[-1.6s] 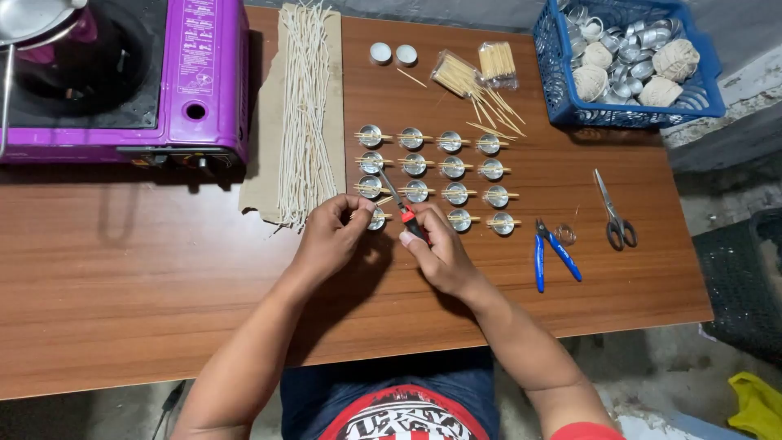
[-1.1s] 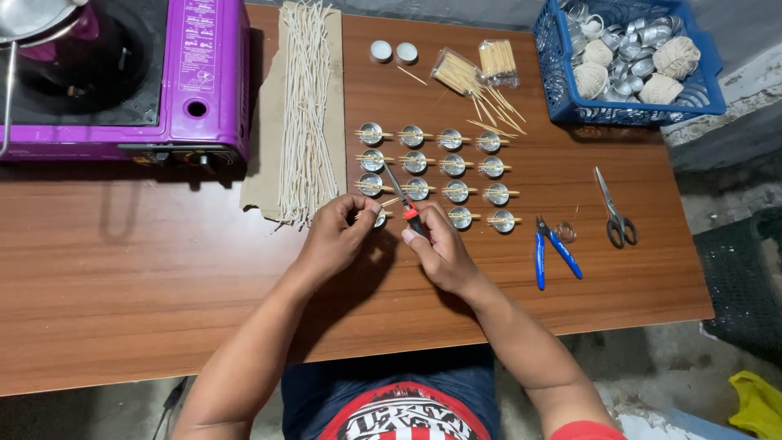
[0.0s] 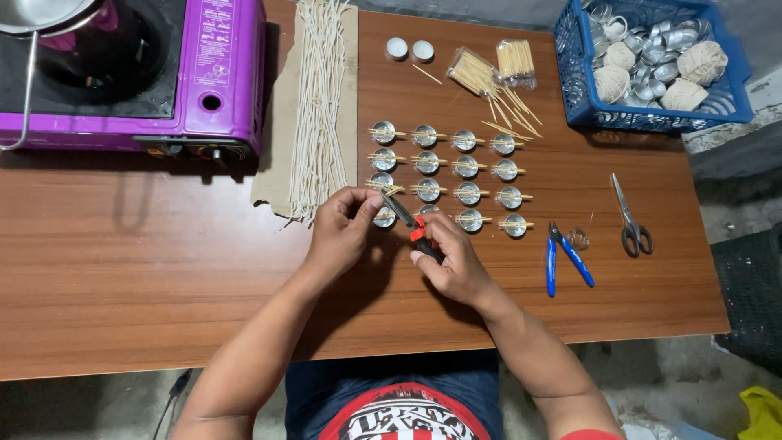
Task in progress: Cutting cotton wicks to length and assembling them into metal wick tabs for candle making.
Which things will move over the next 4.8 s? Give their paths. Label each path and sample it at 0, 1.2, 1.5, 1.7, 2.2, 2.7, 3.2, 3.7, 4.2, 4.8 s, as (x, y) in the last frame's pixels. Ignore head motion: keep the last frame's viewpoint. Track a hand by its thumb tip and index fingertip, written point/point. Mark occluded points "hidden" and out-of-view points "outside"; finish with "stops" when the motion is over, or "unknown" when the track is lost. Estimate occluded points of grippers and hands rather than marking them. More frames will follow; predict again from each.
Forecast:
red and black needle-nose pliers: (417, 229) (424, 229) (425, 229) (424, 229) (423, 230) (425, 235) (426, 231) (434, 246) (435, 255) (437, 259)
bound pair of wooden toothpicks: (387, 193) (388, 193) (389, 194) (389, 195) (389, 195) (394, 197) (393, 199) (398, 239) (397, 254) (400, 258)
left hand: (380, 195)/(380, 195) (378, 195)/(380, 194) (378, 196)/(380, 195) (381, 198)/(381, 197) (380, 199)/(381, 197) (387, 203)/(387, 200) (387, 205)/(388, 201) (398, 243)/(396, 251) (393, 255)/(388, 259) (396, 260)/(388, 265)
right hand: (414, 253)/(425, 249) (421, 256)/(438, 251) (424, 253)/(439, 250) (424, 252)/(437, 251) (423, 250)/(436, 252) (428, 249)/(442, 257) (427, 245)/(440, 252) (436, 258)/(444, 260) (439, 261)/(447, 263) (436, 265)/(452, 267)

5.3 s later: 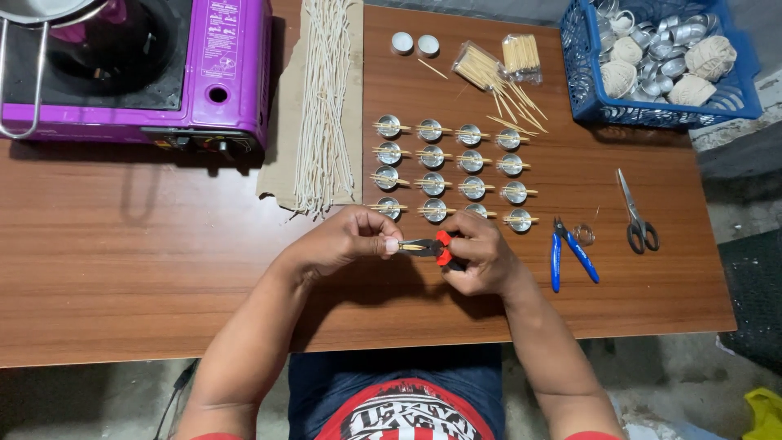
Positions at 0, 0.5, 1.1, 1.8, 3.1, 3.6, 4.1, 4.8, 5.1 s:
red and black needle-nose pliers: (441, 248) (442, 249) (443, 249) (440, 247) (438, 227) stops
bound pair of wooden toothpicks: (407, 247) (408, 247) (409, 247) (409, 247) (409, 205) (411, 203) (410, 203) (410, 201) (405, 198)
left hand: (403, 250)/(396, 252) (403, 249)/(399, 252) (405, 250)/(400, 251) (406, 251)/(400, 253) (400, 204)/(402, 201) stops
right hand: (442, 256)/(456, 259) (443, 255)/(457, 259) (443, 255)/(455, 259) (439, 252)/(454, 257) (436, 242)/(450, 246) (438, 246)/(453, 253) (434, 248)/(452, 252) (433, 247)/(451, 252) (426, 252)/(446, 250)

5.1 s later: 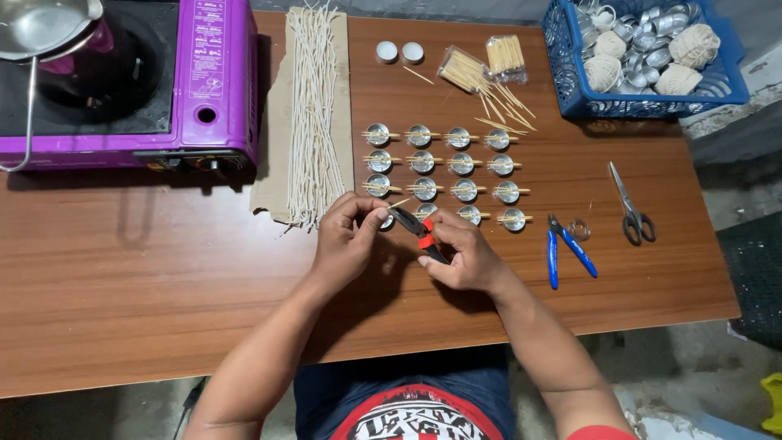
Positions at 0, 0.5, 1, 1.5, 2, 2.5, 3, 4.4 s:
red and black needle-nose pliers: (425, 233) (434, 236) (443, 288) (456, 294) (460, 301) (471, 314) (470, 312) (466, 304)
bound pair of wooden toothpicks: (395, 205) (397, 208) (408, 247) (414, 255) (421, 275) (425, 311) (426, 306) (423, 300)
left hand: (386, 209)/(387, 206) (388, 212)/(389, 209) (397, 253)/(397, 251) (402, 260)/(404, 262) (418, 280)/(417, 282) (418, 314)/(415, 315) (419, 310)/(416, 312) (416, 303)/(414, 306)
right hand: (421, 257)/(439, 254) (430, 255)/(448, 256) (429, 310)/(450, 309) (451, 312)/(458, 315) (446, 332)/(463, 322) (467, 326)/(474, 326) (469, 325)/(475, 324) (462, 320)/(472, 317)

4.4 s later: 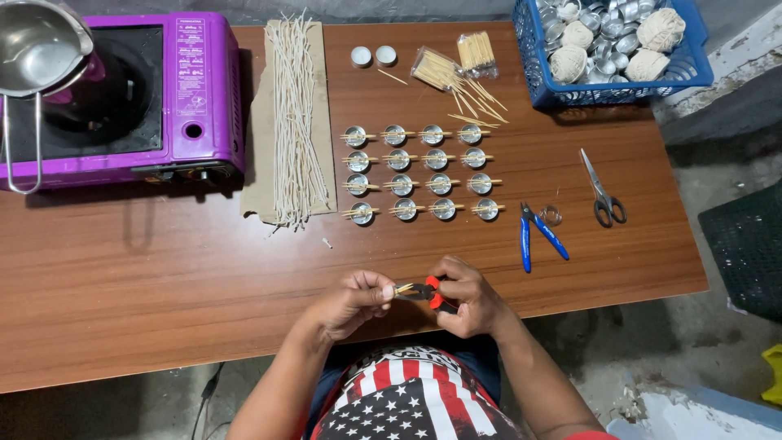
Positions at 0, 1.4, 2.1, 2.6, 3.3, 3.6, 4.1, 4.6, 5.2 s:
red and black needle-nose pliers: (433, 292) (431, 288) (461, 256) (576, 195) (568, 198) stops
bound pair of wooden toothpicks: (402, 290) (401, 267) (372, 252) (363, 245) (371, 248) (390, 254) (388, 255) (387, 266) (410, 253)
left hand: (395, 293)/(394, 296) (392, 270)/(392, 268) (365, 260)/(368, 257) (361, 255)/(359, 246) (367, 258)/(361, 248) (385, 263)/(381, 253) (372, 256)/(376, 250) (375, 270)/(371, 267) (312, 250)/(319, 244)
right hand: (438, 306)/(446, 303) (429, 310)/(443, 307) (455, 278)/(469, 277) (563, 206)/(582, 209) (551, 202)/(559, 201) (417, 250)/(412, 240) (406, 247)/(404, 251) (397, 265)/(396, 253) (422, 252)/(420, 251)

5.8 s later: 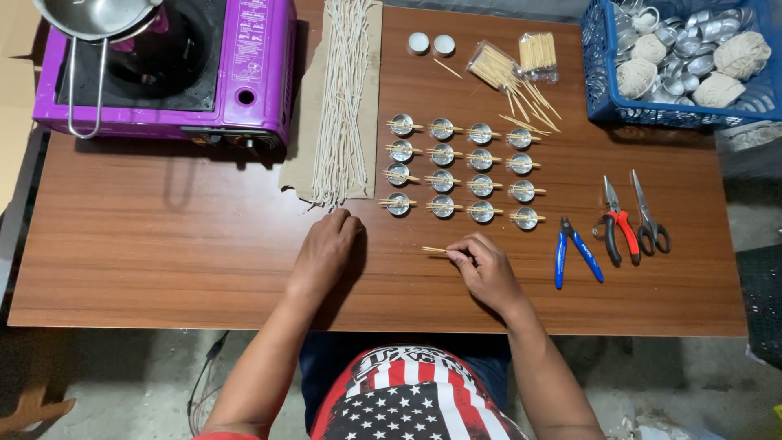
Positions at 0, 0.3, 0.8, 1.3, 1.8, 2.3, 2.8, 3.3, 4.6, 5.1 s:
bound pair of wooden toothpicks: (439, 251) (440, 248) (421, 248) (416, 251) (418, 254) (417, 255) (416, 258) (413, 258) (416, 267) (415, 264)
short white cotton wick piece: (359, 231) (359, 232) (386, 240) (401, 245) (408, 247) (410, 250) (410, 253) (409, 256) (412, 266) (411, 263)
left hand: (353, 228)/(357, 229) (352, 228)/(353, 229) (382, 242)/(377, 229) (395, 245)/(393, 232) (402, 246)/(399, 237) (402, 248)/(397, 241) (403, 250)/(395, 242) (403, 255)/(390, 250) (414, 270)/(399, 260) (409, 265)/(400, 252)
right hand: (452, 252)/(449, 248) (452, 249)/(451, 248) (433, 252)/(429, 247) (428, 257)/(425, 254) (423, 259)/(420, 253) (423, 261)/(420, 259) (423, 263)/(422, 261) stops

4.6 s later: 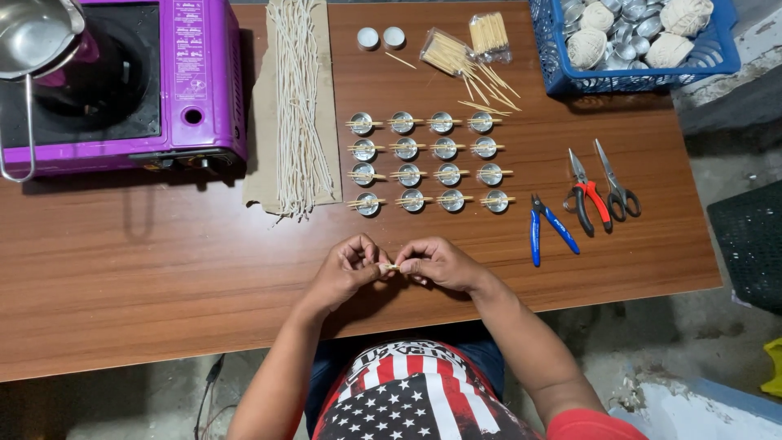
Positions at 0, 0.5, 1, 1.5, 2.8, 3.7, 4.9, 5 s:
bound pair of wooden toothpicks: (392, 266) (392, 264) (390, 259) (390, 261) (390, 248) stops
short white cotton wick piece: (387, 266) (387, 264) (384, 259) (385, 263) (390, 249) stops
left hand: (391, 270)/(375, 262) (387, 266)/(376, 254) (381, 260)/(370, 251) (387, 265)/(372, 253) (382, 258)/(386, 250) (381, 257)/(383, 254) stops
right hand: (398, 266)/(398, 267) (400, 266)/(398, 265) (402, 257)/(403, 259) (397, 256)/(395, 256) (404, 247)/(403, 244) stops

